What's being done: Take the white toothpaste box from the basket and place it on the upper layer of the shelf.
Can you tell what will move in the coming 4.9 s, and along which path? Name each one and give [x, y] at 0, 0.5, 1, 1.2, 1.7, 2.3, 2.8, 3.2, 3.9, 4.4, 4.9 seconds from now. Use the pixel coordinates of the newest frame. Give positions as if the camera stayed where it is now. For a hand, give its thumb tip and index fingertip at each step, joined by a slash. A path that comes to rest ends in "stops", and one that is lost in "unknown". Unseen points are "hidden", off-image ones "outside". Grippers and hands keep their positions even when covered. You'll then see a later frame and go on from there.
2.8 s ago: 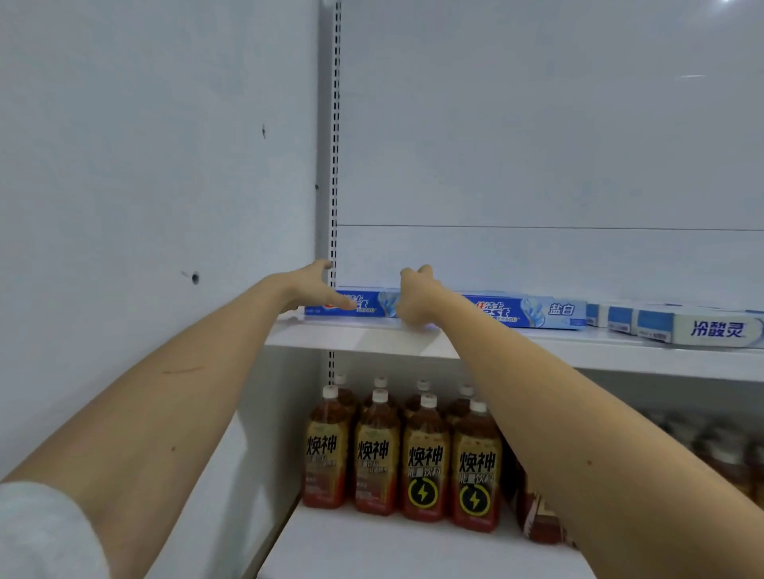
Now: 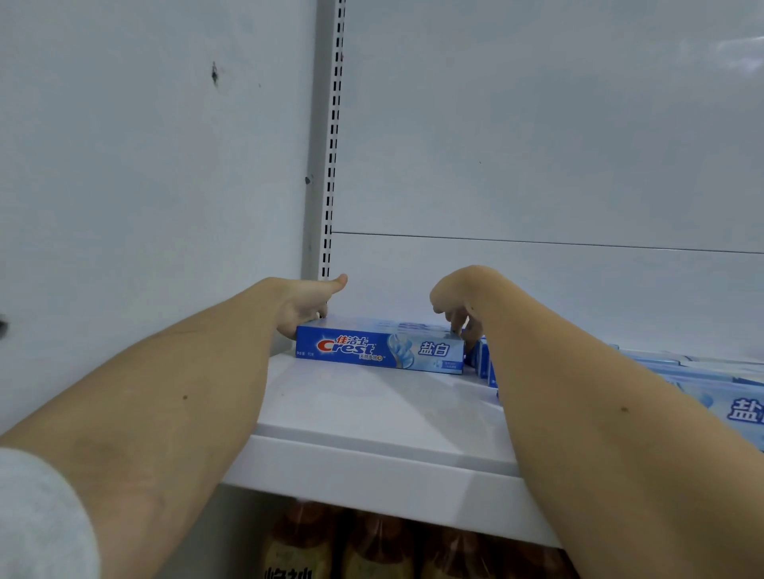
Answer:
blue Crest toothpaste box: [380, 349] [380, 348] [380, 348] [381, 348] [360, 346] stops
blue Crest toothpaste box: [678, 394] [678, 394] [678, 394] [678, 394] [678, 394] [678, 394] [612, 380] [583, 368] [558, 366] [552, 368] [550, 368]
left hand: [351, 277]/[326, 317] [349, 288]/[333, 322] [356, 278]/[331, 316] [355, 277]/[332, 313] [413, 214]/[408, 226] [638, 404]/[592, 343] [574, 378]/[574, 343] [561, 366]/[535, 334] [499, 322]/[429, 318] [494, 312]/[443, 334] [501, 320]/[447, 341]
right hand: [445, 305]/[444, 309] [430, 301]/[423, 302] [426, 302]/[439, 306] [429, 301]/[445, 311] [475, 176]/[447, 181] [724, 386]/[678, 318] [693, 412]/[644, 355] [642, 383]/[615, 350] [607, 312]/[607, 329] [590, 297]/[598, 311] [575, 313]/[587, 321]

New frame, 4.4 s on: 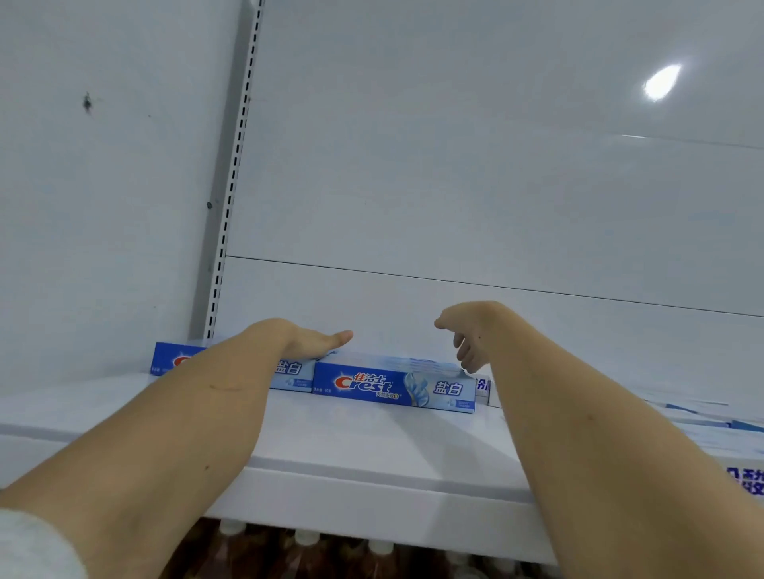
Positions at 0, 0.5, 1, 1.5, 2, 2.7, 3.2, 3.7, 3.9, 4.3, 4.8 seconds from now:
white toothpaste box: [746, 480] [746, 480] [746, 480] [746, 480] [746, 480] [746, 480] [672, 447] [607, 427] [607, 427] [604, 428] [595, 429]
left hand: [358, 336]/[323, 357] [362, 343]/[326, 364] [360, 345]/[331, 369] [374, 331]/[342, 352] [439, 301]/[420, 311] outside/[692, 403] [687, 466]/[614, 399] [586, 331]/[514, 342] [515, 337]/[452, 351] [492, 356]/[450, 367] [490, 361]/[444, 369]
right hand: [438, 325]/[452, 338] [432, 339]/[449, 348] [432, 344]/[444, 342] [435, 321]/[436, 311] [516, 300]/[496, 317] outside/[756, 417] outside/[701, 426] [622, 364]/[633, 364] [591, 374]/[608, 375] [590, 381]/[613, 389] [578, 376]/[598, 383]

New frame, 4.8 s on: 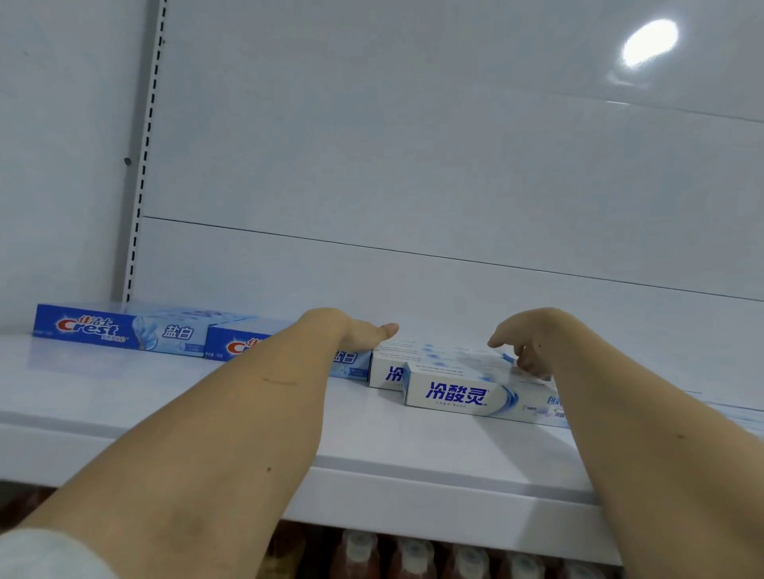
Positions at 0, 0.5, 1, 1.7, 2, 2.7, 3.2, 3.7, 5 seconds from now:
white toothpaste box: [493, 398] [492, 395] [510, 402] [466, 394] stops
white toothpaste box: outside outside outside outside outside outside [697, 424] [654, 415] hidden
left hand: [400, 330]/[365, 338] [402, 329]/[369, 339] [393, 320]/[378, 349] [394, 311]/[393, 367] [463, 284]/[430, 299] outside/[697, 390] [684, 415]/[609, 376] [598, 353]/[520, 361] unknown
right hand: [489, 346]/[513, 354] [491, 327]/[501, 329] [539, 363]/[548, 371] [519, 357]/[524, 369] [605, 285]/[585, 307] outside [713, 396]/[723, 416] [684, 383]/[680, 393] unknown

